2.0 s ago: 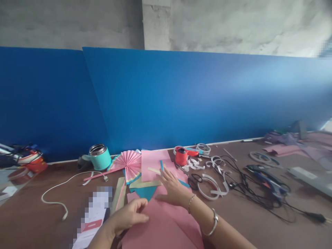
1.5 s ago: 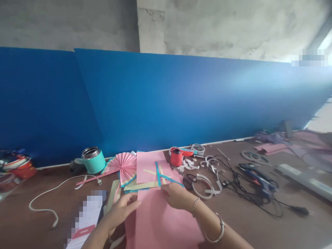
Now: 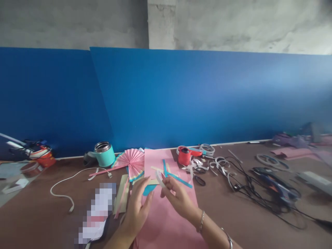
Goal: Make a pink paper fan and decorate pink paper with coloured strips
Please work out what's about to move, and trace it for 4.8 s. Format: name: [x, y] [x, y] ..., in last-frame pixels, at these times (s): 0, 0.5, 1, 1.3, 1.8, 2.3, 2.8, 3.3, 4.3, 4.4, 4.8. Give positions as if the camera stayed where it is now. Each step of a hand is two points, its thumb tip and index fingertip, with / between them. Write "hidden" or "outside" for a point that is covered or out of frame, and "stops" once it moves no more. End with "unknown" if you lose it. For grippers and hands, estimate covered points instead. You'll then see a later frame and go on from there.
white tape roll: [161, 180] [162, 185] [163, 183] [164, 182] [168, 179] [172, 178] [174, 181] [175, 179] [197, 175] stops
left hand: [150, 193]/[151, 179] [152, 192]/[156, 189] [146, 188]/[148, 189] [143, 183]/[142, 180] [145, 183]/[145, 186] [146, 184]/[146, 186] [151, 187]/[150, 189] [150, 186]/[149, 188] [150, 189]/[150, 191] [150, 188]/[150, 190] [147, 188]/[147, 190]
right hand: [163, 186]/[163, 188] [160, 200]/[157, 198] [163, 191]/[162, 196] [168, 188]/[162, 191] [171, 185]/[166, 188] [173, 185]/[167, 185] [178, 185]/[173, 191] [176, 183]/[174, 193] [176, 180]/[170, 175] [169, 186]/[166, 184] [170, 190]/[166, 196]

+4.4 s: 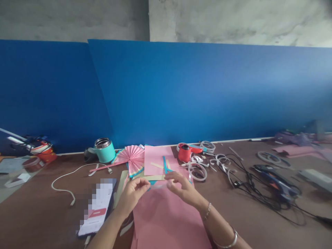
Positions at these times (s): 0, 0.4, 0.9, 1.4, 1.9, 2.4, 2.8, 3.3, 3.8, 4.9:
white tape strip: [159, 183] [157, 183] [157, 186] [155, 188] [155, 191] [154, 193] [158, 195] [157, 193] stops
left hand: [150, 184]/[150, 186] [147, 183]/[147, 186] [145, 184]/[143, 177] [141, 187]/[142, 180] [138, 192]/[142, 184] [137, 192]/[142, 185] [141, 194]/[147, 187] [143, 190]/[145, 184] stops
right hand: [169, 182]/[166, 180] [170, 186]/[166, 192] [170, 187]/[165, 174] [170, 187]/[167, 180] [171, 190]/[166, 182] [171, 191]/[166, 184] [174, 195]/[168, 185] stops

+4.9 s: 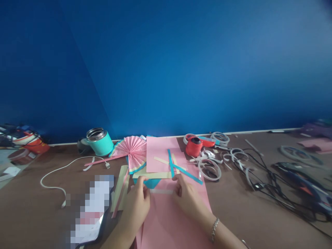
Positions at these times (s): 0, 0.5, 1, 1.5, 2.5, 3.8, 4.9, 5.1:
white tape strip: [162, 192] [162, 191] [161, 191] [160, 191] [170, 191] [166, 191] [163, 191] [167, 192]
left hand: [143, 190]/[148, 181] [143, 190]/[148, 182] [143, 192]/[149, 183] [139, 189]/[145, 182] [167, 216]/[175, 194] [165, 217]/[176, 198] [165, 219]/[172, 200] [165, 219]/[174, 200]
right hand: [180, 196]/[173, 184] [180, 196]/[173, 183] [179, 195]/[173, 181] [180, 196]/[172, 179] [179, 192]/[173, 181] [179, 193]/[173, 179] [174, 188]/[172, 179] [181, 193]/[175, 180]

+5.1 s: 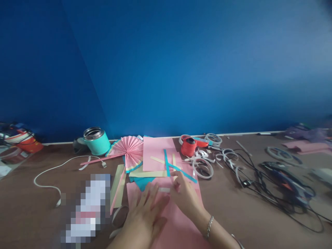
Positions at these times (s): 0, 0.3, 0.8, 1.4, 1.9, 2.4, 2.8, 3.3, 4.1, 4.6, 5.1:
white tape roll: [203, 168] [203, 168] [203, 168] [203, 168] [203, 168] [203, 168] [203, 168] [203, 164] [206, 164] [173, 169] [169, 177]
left hand: [160, 216]/[169, 197] [161, 215]/[170, 197] [162, 219]/[160, 191] [162, 219]/[157, 190] [162, 220]/[158, 190] [162, 219]/[159, 190] [162, 219]/[157, 190] [166, 222]/[171, 196] [141, 183]/[148, 176] [150, 192]/[156, 179] [156, 198]/[163, 184]
right hand: [176, 190]/[170, 178] [176, 191]/[169, 178] [176, 192]/[169, 178] [176, 192]/[170, 178] [176, 192]/[170, 176] [176, 188]/[169, 175] [173, 185]/[174, 172] [199, 168]/[193, 167] [201, 167]/[199, 159] [174, 183]/[169, 183] [166, 192]/[165, 193]

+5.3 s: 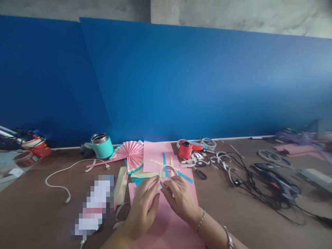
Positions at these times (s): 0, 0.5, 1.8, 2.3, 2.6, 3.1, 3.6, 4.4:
white tape roll: [169, 177] [165, 178] [188, 176] [191, 177] [191, 177] [190, 169] [189, 165] [209, 167]
white tape strip: hidden hidden hidden hidden hidden [168, 177] [158, 177] [160, 177]
left hand: [156, 195]/[162, 179] [154, 190]/[157, 187] [158, 182]/[157, 184] [160, 184]/[160, 188] [159, 184]/[160, 187] [160, 178]/[161, 182] [155, 175]/[158, 178] [158, 176]/[161, 179]
right hand: [165, 188]/[163, 191] [164, 192]/[157, 190] [191, 181]/[194, 192] [196, 187]/[195, 195] [196, 188]/[195, 193] [192, 175]/[193, 181] [189, 173]/[189, 178] [199, 170]/[194, 164]

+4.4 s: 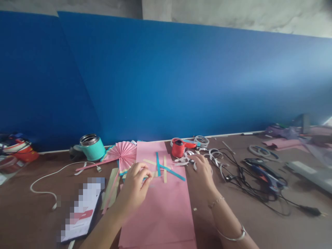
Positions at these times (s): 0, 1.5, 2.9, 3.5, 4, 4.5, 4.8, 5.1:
white tape strip: [150, 177] [160, 184] [162, 177] [161, 176] [161, 175] [159, 174] stops
left hand: [148, 176]/[151, 179] [151, 181]/[152, 186] [149, 187]/[153, 189] [150, 186]/[153, 188] [149, 186]/[152, 190] [151, 187]/[154, 190] [149, 186]/[153, 190] [150, 182]/[150, 188]
right hand: [191, 167]/[185, 161] [171, 183]/[172, 187] [161, 184]/[162, 178] stops

